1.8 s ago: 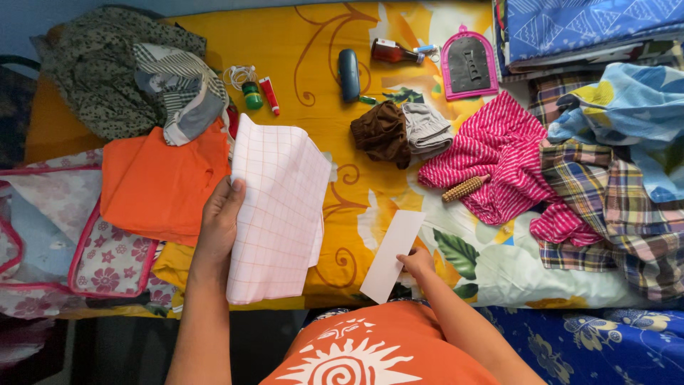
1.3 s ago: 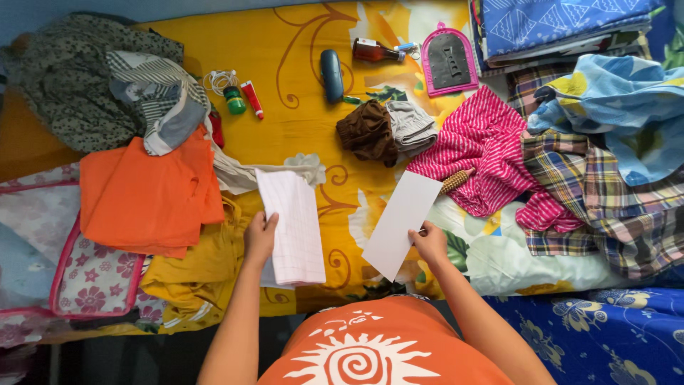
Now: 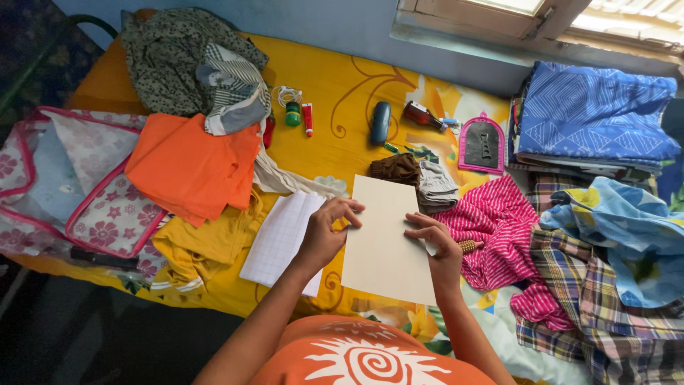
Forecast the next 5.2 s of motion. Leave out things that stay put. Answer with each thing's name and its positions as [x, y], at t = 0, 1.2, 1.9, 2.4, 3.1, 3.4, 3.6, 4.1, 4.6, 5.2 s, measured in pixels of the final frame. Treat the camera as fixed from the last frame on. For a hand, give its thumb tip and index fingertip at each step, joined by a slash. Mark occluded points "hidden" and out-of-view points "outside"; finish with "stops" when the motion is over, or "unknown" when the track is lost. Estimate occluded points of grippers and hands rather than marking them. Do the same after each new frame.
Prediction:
grey cardboard sheet: [387, 240] [386, 227] [380, 235] [479, 266] [451, 261] [449, 263] [442, 262] [417, 215] [369, 170] [358, 142]
left hand: [350, 229]/[355, 225] [351, 246]/[345, 221] [355, 232]/[352, 211] [394, 252]/[398, 250] [458, 295]/[449, 259] [476, 315]/[465, 266] [463, 297]/[457, 251] [411, 275]/[399, 239] [352, 225]/[343, 200] [313, 212]/[300, 195]
right hand: [403, 245]/[407, 233] [415, 243]/[416, 224] [424, 273]/[415, 261] [532, 309]/[532, 296] [531, 304]/[528, 291] [529, 311]/[527, 295] [504, 322]/[505, 305] [455, 276]/[455, 259] [398, 221]/[398, 209] [380, 152]/[379, 147]

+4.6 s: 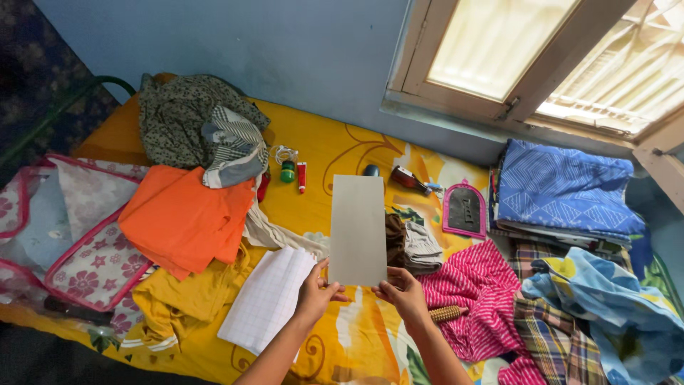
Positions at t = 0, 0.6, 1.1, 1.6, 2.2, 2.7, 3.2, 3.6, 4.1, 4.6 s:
pale pink checked cloth: [269, 301] [269, 301] [269, 301] [277, 296] [283, 298] [285, 298] [336, 284] [370, 302] [402, 287] [394, 280]
grey cardboard sheet: [358, 230] [348, 191] [333, 181] stops
left hand: [336, 285]/[329, 258] [299, 270]/[288, 251] [279, 271]/[261, 256] [261, 286]/[227, 287] [264, 307]/[239, 311] [255, 298]/[239, 296] [342, 319]/[340, 305] [398, 372]/[393, 341] [373, 304]/[386, 306] [378, 292]/[396, 281]
right hand: [383, 282]/[383, 270] [368, 213]/[367, 208] [341, 208]/[353, 195] [355, 231]/[358, 220] [352, 254]/[352, 254] [354, 264]/[353, 262] [352, 294]/[349, 301] [407, 316]/[405, 305] [423, 327]/[419, 307] [420, 338]/[418, 312]

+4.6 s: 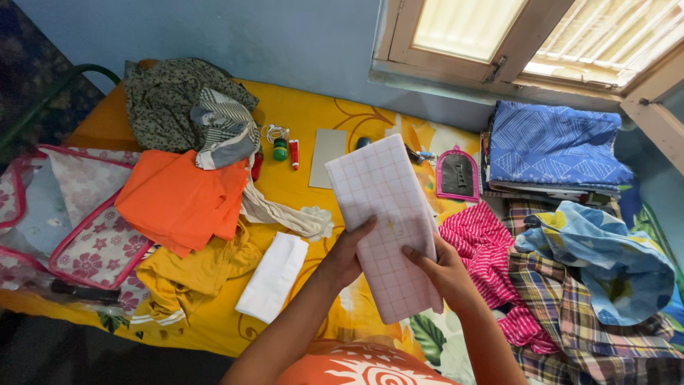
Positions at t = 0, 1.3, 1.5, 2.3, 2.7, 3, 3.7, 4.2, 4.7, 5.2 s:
pale pink checked cloth: [387, 228] [321, 216] [321, 228] [357, 243] [360, 241] [365, 241] [362, 229] [372, 226] [390, 243] [389, 258]
small clear label sticker: hidden [334, 218] [335, 228] [367, 238] hidden hidden hidden hidden [407, 239] [402, 252]
left hand: [369, 215]/[386, 210] [311, 210]/[314, 198] [311, 218]/[311, 202] [349, 225]/[347, 212] [358, 226]/[359, 222] [363, 224]/[365, 223] [371, 222]/[374, 221] [379, 218]/[382, 218] [385, 224]/[388, 225] [384, 234]/[388, 235]
right hand: [408, 253]/[406, 235] [343, 214]/[344, 206] [341, 226]/[341, 220] [377, 235]/[377, 229] [362, 254]/[375, 231] [369, 248]/[374, 239] [380, 234]/[387, 226] [399, 224]/[397, 217] [413, 238]/[414, 228] [404, 255]/[408, 250]

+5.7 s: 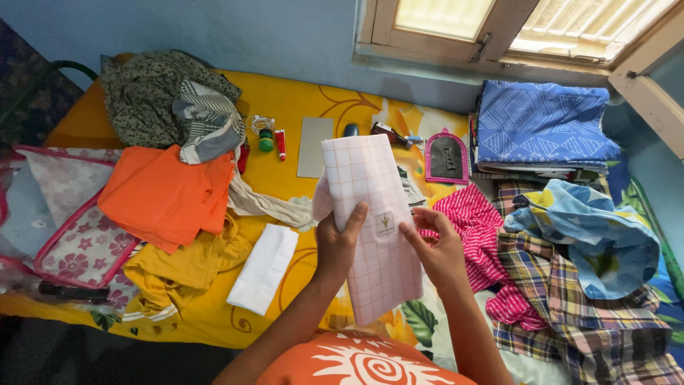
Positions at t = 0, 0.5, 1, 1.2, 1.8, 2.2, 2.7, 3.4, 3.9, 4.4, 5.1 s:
pale pink checked cloth: [373, 228] [376, 225] [392, 242] [389, 255] [380, 234] [338, 241] [321, 246] [324, 239] [328, 239] [331, 241] [339, 241]
left hand: [363, 207]/[364, 202] [354, 203]/[353, 197] [364, 184]/[320, 123] [383, 230]/[386, 162] [376, 214]/[380, 210] [331, 220]/[339, 213] [325, 229]/[327, 225] [326, 228]/[329, 227] [333, 230]/[335, 225] [340, 238]/[338, 232] [346, 240]/[346, 236]
right hand: [403, 227]/[414, 212] [391, 234]/[399, 209] [404, 222]/[396, 211] [401, 223]/[390, 207] [409, 205]/[410, 194] [345, 222]/[347, 207] [343, 225]/[335, 215] [343, 220]/[343, 213] [349, 227]/[349, 220] [355, 225]/[353, 217] [369, 234]/[362, 225]

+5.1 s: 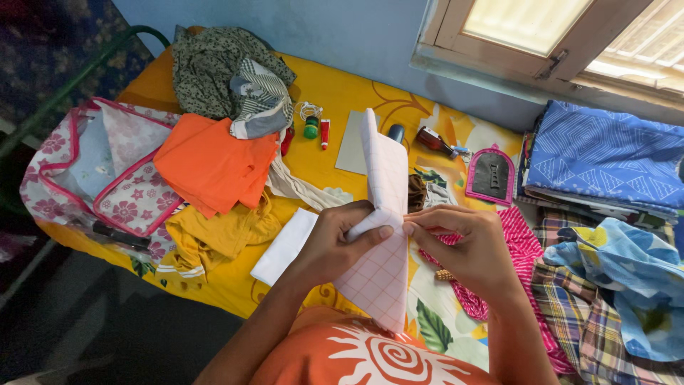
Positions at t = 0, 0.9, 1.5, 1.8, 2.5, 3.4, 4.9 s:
pale pink checked cloth: [381, 233] [376, 232] [375, 234] [372, 233] [371, 232] [372, 231] [343, 260]
small clear label sticker: hidden hidden hidden hidden [393, 225] [450, 186] [476, 227]
left hand: [388, 233]/[388, 230] [386, 232]/[383, 230] [386, 235]/[383, 230] [384, 232]/[380, 229] [380, 230]/[379, 227] [373, 230]/[374, 231] [293, 222]/[293, 219]
right hand: [413, 232]/[407, 222] [407, 229]/[403, 223] [406, 234]/[404, 230] [400, 232]/[401, 228] [399, 232]/[396, 222] [468, 187]/[472, 187] [497, 234]/[494, 230]

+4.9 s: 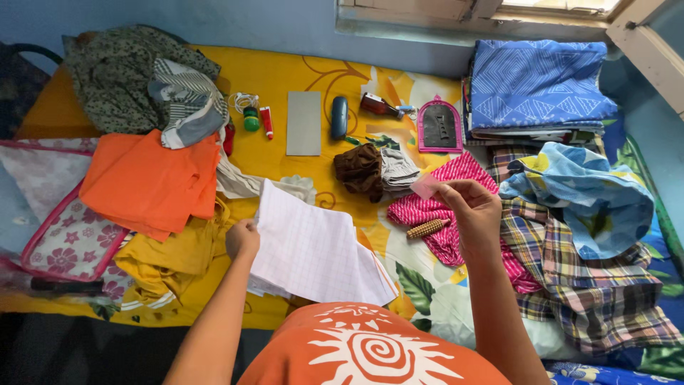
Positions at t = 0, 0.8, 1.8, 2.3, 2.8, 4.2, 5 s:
small clear label sticker: [425, 187] [377, 223] [393, 225] [396, 231] [398, 235] [414, 235] [429, 242]
left hand: [254, 224]/[253, 221] [366, 227]/[373, 221] [392, 238]/[388, 231] [395, 243]/[392, 237] [396, 225]/[397, 230] [409, 236]/[413, 243] [426, 244]/[430, 245]
right hand: [446, 188]/[442, 185] [393, 227]/[392, 224] [404, 228]/[403, 224] [403, 230]/[401, 223] [401, 239]/[406, 218] [427, 240]/[424, 228] [438, 248]/[437, 238]

